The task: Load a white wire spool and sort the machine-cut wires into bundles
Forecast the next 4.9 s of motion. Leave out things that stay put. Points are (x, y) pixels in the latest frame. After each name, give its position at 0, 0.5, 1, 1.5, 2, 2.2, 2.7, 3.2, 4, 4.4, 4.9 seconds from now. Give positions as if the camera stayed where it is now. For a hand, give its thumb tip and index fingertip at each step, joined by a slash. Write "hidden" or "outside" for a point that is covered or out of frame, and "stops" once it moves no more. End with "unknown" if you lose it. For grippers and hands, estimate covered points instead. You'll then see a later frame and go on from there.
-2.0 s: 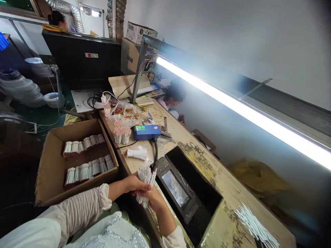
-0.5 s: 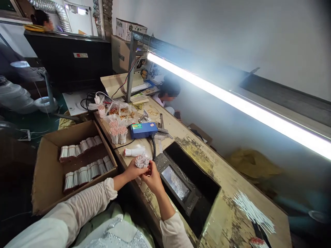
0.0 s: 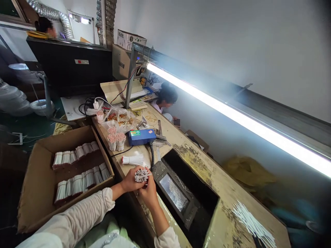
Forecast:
bundle of white cut wires: (141, 176) (140, 177) (140, 175) (140, 176) (143, 178) (143, 178) (145, 186) (143, 189) (138, 174) (146, 179) (142, 182)
left hand: (145, 183)/(146, 173) (144, 184)/(146, 173) (145, 180)/(145, 171) (145, 175)/(145, 172) (151, 179)/(150, 177) (153, 180)/(151, 177) (150, 191)/(152, 183) (146, 193)/(153, 186) (147, 175)/(144, 169) (150, 192)/(148, 173) (148, 188)/(151, 176)
right hand: (139, 185)/(145, 168) (139, 187)/(149, 167) (138, 184)/(150, 167) (141, 185)/(146, 177) (135, 192)/(134, 180) (135, 192)/(135, 179) (137, 196)/(135, 185) (137, 203)/(134, 192) (137, 186)/(140, 173) (136, 192)/(135, 178) (137, 202)/(136, 192)

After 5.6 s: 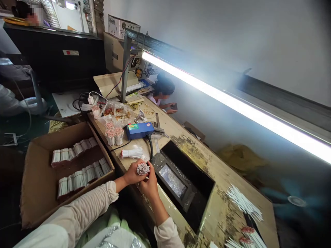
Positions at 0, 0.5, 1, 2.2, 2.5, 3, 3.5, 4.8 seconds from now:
left hand: (147, 175)/(147, 167) (147, 176)/(148, 166) (146, 176)/(147, 165) (143, 177)/(147, 165) (144, 176)/(148, 165) (145, 177)/(148, 165) (144, 177)/(148, 166) (145, 167)/(143, 162)
right hand: (140, 178)/(147, 162) (142, 180)/(148, 162) (144, 181)/(146, 162) (144, 182)/(142, 164) (144, 182)/(144, 164) (144, 184)/(140, 166) (143, 184)/(139, 166) (146, 175)/(148, 166)

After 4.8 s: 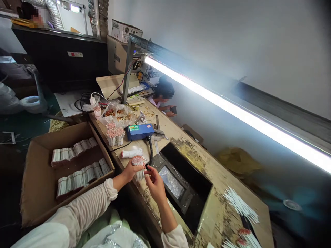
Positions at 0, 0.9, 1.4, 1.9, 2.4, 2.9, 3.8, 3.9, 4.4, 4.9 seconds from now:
bundle of white cut wires: (139, 167) (144, 176) (139, 167) (144, 172) (139, 170) (141, 168) (140, 170) (140, 175) (137, 182) (123, 183)
left hand: (145, 168)/(144, 163) (148, 186)/(153, 168) (148, 168)/(144, 163) (150, 180)/(151, 165) (147, 171)/(146, 165) (146, 172)/(146, 163) (148, 173)/(147, 171) (149, 178)/(148, 174) (145, 187)/(144, 180) (133, 187)/(130, 184)
right hand: (146, 175)/(148, 167) (135, 190)/(135, 176) (139, 180)/(143, 165) (136, 185)/(136, 178) (143, 175)/(146, 168) (138, 175)/(146, 160) (148, 173)/(148, 164) (149, 174)/(147, 166) (150, 177)/(147, 175) (139, 163)/(139, 160)

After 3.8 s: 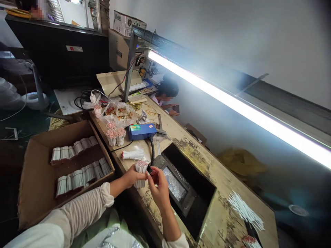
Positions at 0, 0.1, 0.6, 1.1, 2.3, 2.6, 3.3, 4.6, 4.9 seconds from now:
bundle of white cut wires: (141, 174) (141, 179) (137, 186) (123, 187) (124, 185) (125, 183) (129, 180) (129, 178) (129, 177)
left hand: (150, 177)/(148, 174) (150, 182)/(149, 177) (145, 192)/(144, 184) (133, 192)/(130, 189) (136, 190)/(132, 183) (137, 190)/(131, 179) (136, 188)/(133, 177) (130, 179)/(131, 169) (131, 179)/(131, 169)
right hand: (149, 177)/(149, 168) (150, 178)/(148, 170) (151, 182)/(148, 180) (139, 165)/(140, 161) (130, 183)/(128, 186) (130, 183)/(126, 184) (129, 183)/(128, 184) (129, 181)/(128, 184) (131, 180)/(130, 183)

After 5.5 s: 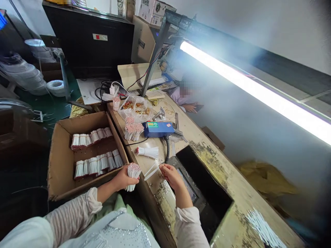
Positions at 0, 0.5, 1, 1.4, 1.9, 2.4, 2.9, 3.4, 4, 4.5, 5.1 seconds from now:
bundle of white cut wires: (133, 176) (136, 171) (147, 179) (148, 177) (142, 177) (142, 178) (145, 183) (146, 186) (150, 181) (151, 189) (149, 184)
few loose white wires: (152, 172) (151, 174) (154, 183) (155, 181) (155, 173) hidden hidden hidden hidden hidden hidden
left hand: (140, 182)/(138, 176) (143, 175)/(143, 170) (154, 181)/(155, 178) (156, 180)/(156, 175) (151, 179)/(149, 173) (152, 183)/(147, 177) (156, 187)/(150, 178) (156, 192)/(154, 183) (160, 194)/(154, 180) (151, 197)/(158, 180) (159, 193)/(155, 183)
right hand: (160, 166)/(162, 169) (158, 168)/(160, 172) (156, 169)/(160, 174) (157, 172)/(157, 175) (159, 164)/(159, 168) (151, 177)/(151, 179) (166, 173)/(162, 174) (156, 182)/(155, 184) (155, 189)/(156, 191) (163, 191)/(160, 193) (140, 201)/(140, 186)

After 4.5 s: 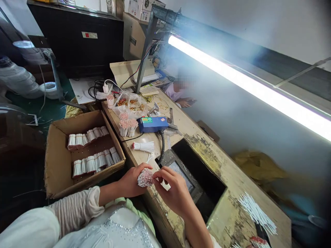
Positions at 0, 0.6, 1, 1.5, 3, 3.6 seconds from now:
bundle of white cut wires: (145, 178) (144, 175) (150, 171) (145, 173) stops
left hand: (146, 186)/(152, 170) (153, 182)/(150, 173) (157, 188)/(155, 169) (156, 183)/(154, 176) (158, 187)/(156, 174) (155, 183)/(152, 160)
right hand: (156, 178)/(154, 180) (136, 191)/(136, 178) (140, 187)/(139, 180) (149, 187)/(152, 177) (150, 174)/(148, 173) (152, 173)/(151, 174)

